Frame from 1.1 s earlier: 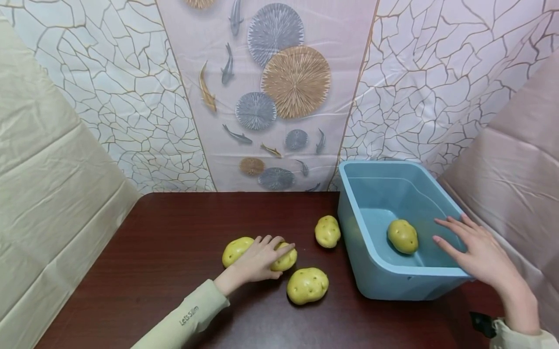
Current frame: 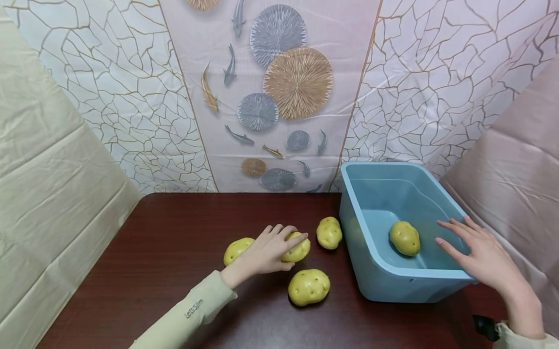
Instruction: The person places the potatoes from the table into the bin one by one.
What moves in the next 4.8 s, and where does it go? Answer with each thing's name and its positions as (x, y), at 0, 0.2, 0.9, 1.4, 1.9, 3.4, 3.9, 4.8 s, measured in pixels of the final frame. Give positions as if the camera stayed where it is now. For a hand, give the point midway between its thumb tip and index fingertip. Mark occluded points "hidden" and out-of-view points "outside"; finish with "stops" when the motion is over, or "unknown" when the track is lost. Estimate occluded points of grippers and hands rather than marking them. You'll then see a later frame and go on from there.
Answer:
yellow potato: (294, 247) (299, 245) (310, 241) (322, 238) (334, 234) (370, 221) (380, 218) (389, 213)
left hand: (307, 248) (313, 247) (323, 243) (334, 238) (345, 236) (381, 225) (390, 223) (399, 217)

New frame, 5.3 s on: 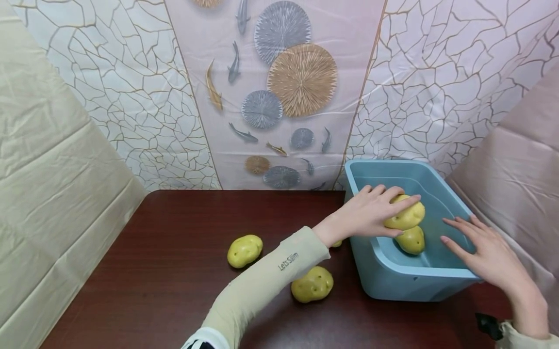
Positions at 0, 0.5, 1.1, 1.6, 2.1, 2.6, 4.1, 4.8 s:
yellow potato: (404, 212) (404, 213) (406, 215) (407, 216) (409, 218) (410, 266) stops

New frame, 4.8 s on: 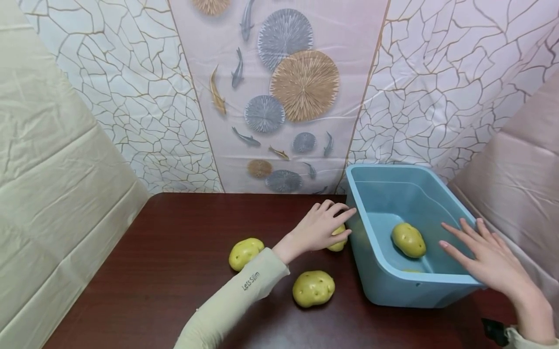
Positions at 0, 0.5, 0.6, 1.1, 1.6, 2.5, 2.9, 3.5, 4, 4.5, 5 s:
left hand: (358, 219) (350, 219) (350, 219) (351, 223) (350, 225) (350, 230) (350, 235) (348, 238) stops

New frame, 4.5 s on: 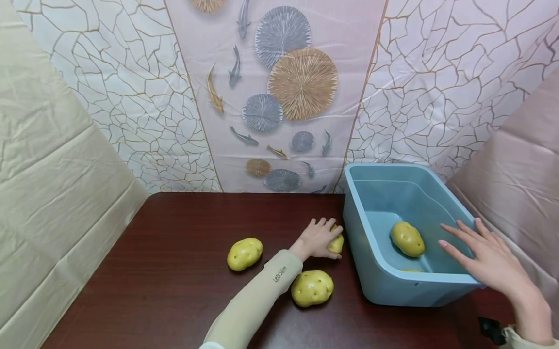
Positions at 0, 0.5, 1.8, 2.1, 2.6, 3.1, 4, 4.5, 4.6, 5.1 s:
yellow potato: (332, 239) (332, 240) (327, 238) (328, 236) (327, 233) (332, 229) (333, 224) (341, 222) (342, 222) (352, 220)
left hand: (347, 241) (347, 241) (340, 240) (340, 239) (339, 235) (344, 232) (347, 228) (354, 227) (355, 226) (366, 224)

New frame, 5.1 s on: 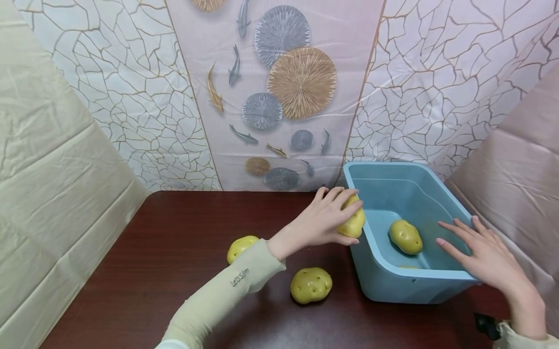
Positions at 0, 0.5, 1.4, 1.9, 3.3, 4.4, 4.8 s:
yellow potato: (350, 217) (367, 216) (402, 218) (406, 222) (408, 220) hidden hidden
left hand: (364, 222) (381, 223) (415, 226) (420, 231) (422, 230) (421, 222) (410, 222)

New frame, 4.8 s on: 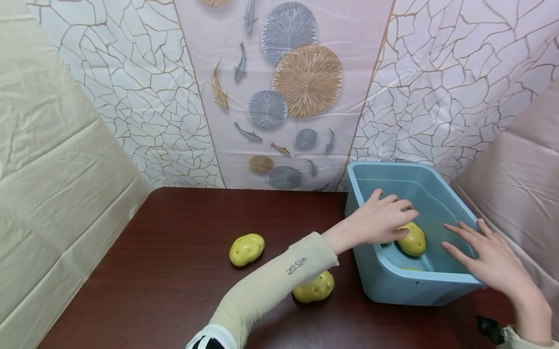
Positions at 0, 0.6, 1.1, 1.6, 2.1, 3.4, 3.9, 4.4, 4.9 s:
left hand: (416, 223) (405, 222) (398, 223) (387, 229) (378, 239) (359, 257) (351, 264) (341, 267) (335, 271)

